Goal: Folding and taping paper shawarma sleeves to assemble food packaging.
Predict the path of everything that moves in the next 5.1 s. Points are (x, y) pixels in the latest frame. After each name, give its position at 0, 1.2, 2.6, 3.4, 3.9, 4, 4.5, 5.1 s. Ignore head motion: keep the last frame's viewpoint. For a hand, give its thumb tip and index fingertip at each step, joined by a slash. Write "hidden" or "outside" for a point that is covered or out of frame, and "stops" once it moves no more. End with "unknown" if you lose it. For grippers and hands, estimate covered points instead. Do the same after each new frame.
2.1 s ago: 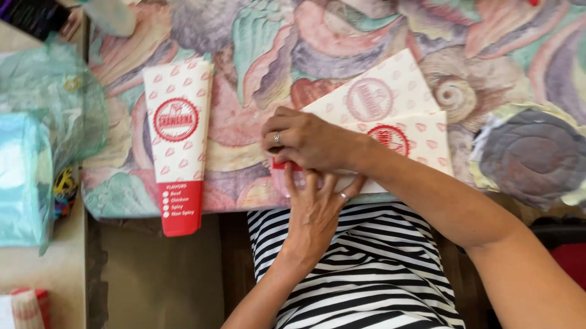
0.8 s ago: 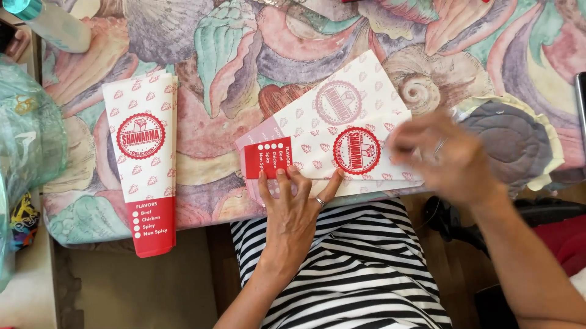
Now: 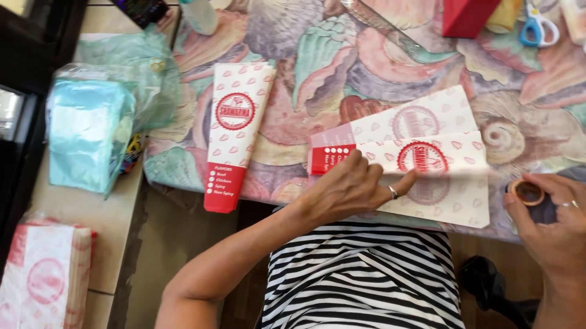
red and white paper shawarma sleeve: (401, 157) (236, 132) stops
red and white paper shawarma sleeve: (403, 128) (405, 161) stops
left hand: (375, 177)/(415, 171) (334, 202)/(326, 171) (368, 203)/(361, 186) (369, 192)/(360, 187) (348, 190)/(357, 191) (362, 197)/(356, 198) (336, 196)/(326, 193) (331, 186)/(321, 190)
right hand: (515, 190)/(528, 175) (447, 216)/(456, 210) (450, 217)/(453, 213) (442, 210)/(450, 208) (403, 216)/(413, 203) (387, 208)/(388, 204) (377, 198)/(375, 203) (378, 193)/(379, 198)

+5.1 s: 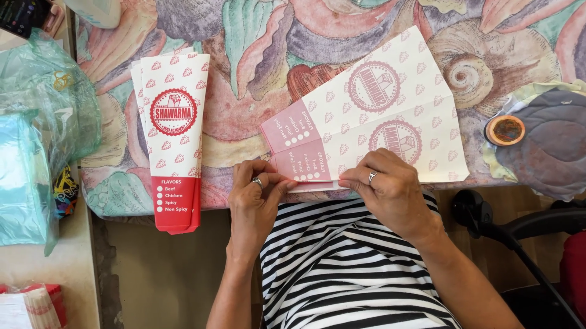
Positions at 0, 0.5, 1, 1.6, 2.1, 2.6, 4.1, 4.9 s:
small orange tape roll: (505, 131) (505, 131) (505, 131) (505, 131) (505, 131) (505, 131) (523, 112) (516, 100)
left hand: (291, 179)/(283, 184) (295, 177)/(284, 185) (293, 175)/(282, 182) (306, 203)/(335, 181) (346, 214)/(350, 178) (352, 218)/(373, 175) (348, 217)/(372, 176) (315, 193)/(372, 175)
right hand: (342, 175)/(344, 180) (341, 172)/(343, 172) (342, 172)/(346, 172) (374, 175)/(388, 173) (378, 169)/(390, 167) (414, 173)/(420, 169) (474, 139)/(505, 128) (498, 116)/(509, 113)

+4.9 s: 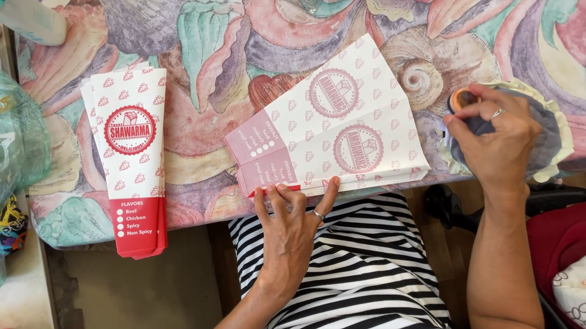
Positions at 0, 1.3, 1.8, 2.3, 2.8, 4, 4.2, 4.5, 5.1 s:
small orange tape roll: (463, 101) (420, 175) (325, 182) (295, 188) hidden (211, 185) stops
left hand: (285, 202)/(338, 181) (279, 206)/(334, 183) (320, 210)/(305, 184) (323, 211)/(304, 180) (285, 192)/(281, 186) (301, 208)/(307, 207) (307, 208)/(313, 202) (309, 205)/(313, 200) (328, 206)/(313, 179)
right hand: (449, 116)/(458, 113) (408, 182)/(418, 161) (317, 191)/(314, 172) (303, 199)/(310, 167) (334, 189)/(334, 185) (331, 175)/(336, 185) (332, 179)/(337, 187) (330, 179)/(333, 185) (317, 108)/(324, 103)

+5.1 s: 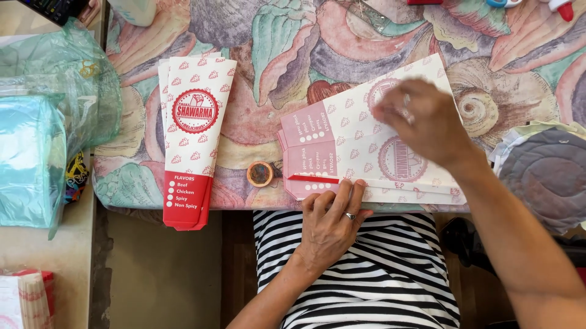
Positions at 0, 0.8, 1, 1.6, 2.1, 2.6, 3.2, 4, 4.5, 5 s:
red and white paper shawarma sleeve: (371, 137) (375, 158) (377, 158) (383, 158) (385, 159) (381, 161) (376, 159) (367, 158) (382, 159) (375, 159)
left hand: (371, 211)/(361, 183) (369, 208)/(362, 183) (361, 204)/(357, 192) (322, 179)/(328, 175) (321, 179)/(331, 175) (320, 184)/(325, 190) (373, 224)/(379, 178) (342, 205)/(375, 182) (344, 210)/(372, 190) (337, 201)/(379, 179)
right hand: (374, 116)/(381, 113) (375, 182)/(373, 185) (375, 179)/(373, 182) (408, 182)/(405, 184) (446, 188)/(439, 185) (446, 187)/(438, 184) (407, 219)/(412, 190) (344, 162)/(330, 154) (283, 167)/(278, 161) (435, 144)/(429, 129)

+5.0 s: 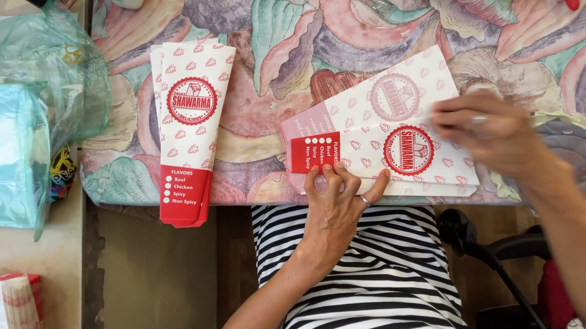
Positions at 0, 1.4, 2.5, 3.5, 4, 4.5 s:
red and white paper shawarma sleeve: (382, 152) (384, 153) (184, 139) stops
red and white paper shawarma sleeve: (380, 108) (380, 108) (380, 108) (379, 137) stops
small orange tape roll: hidden (513, 164) (512, 158) (520, 154) stops
left hand: (341, 196)/(386, 173) (350, 178)/(388, 166) (200, 154)/(158, 155) (311, 201)/(291, 147) (316, 195)/(304, 179) (318, 196)/(300, 180)
right hand: (442, 136)/(438, 121) (500, 164)/(511, 152) (504, 166)/(509, 142) (448, 200)/(470, 162) (451, 202)/(471, 166) (400, 197)/(403, 187)

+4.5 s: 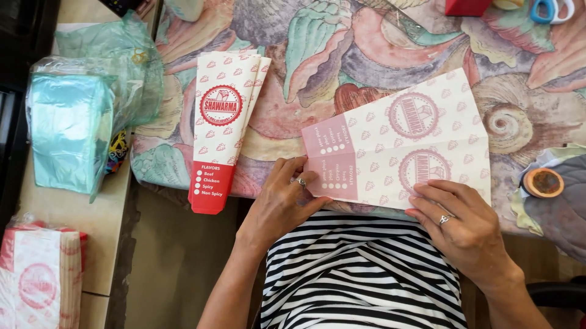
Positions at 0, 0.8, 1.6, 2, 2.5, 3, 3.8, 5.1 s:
left hand: (329, 197)/(313, 179) (325, 198)/(313, 179) (327, 190)/(313, 178) (329, 197)/(316, 177) (332, 194)/(317, 173) (323, 187)/(315, 185) (323, 183)/(314, 186) (329, 210)/(355, 189)
right hand: (409, 208)/(413, 198) (411, 211)/(412, 197) (405, 204)/(411, 199) (403, 199)/(408, 196) (366, 195)/(367, 199) (366, 191)/(368, 196) (368, 188)/(371, 189) (400, 194)/(411, 196)

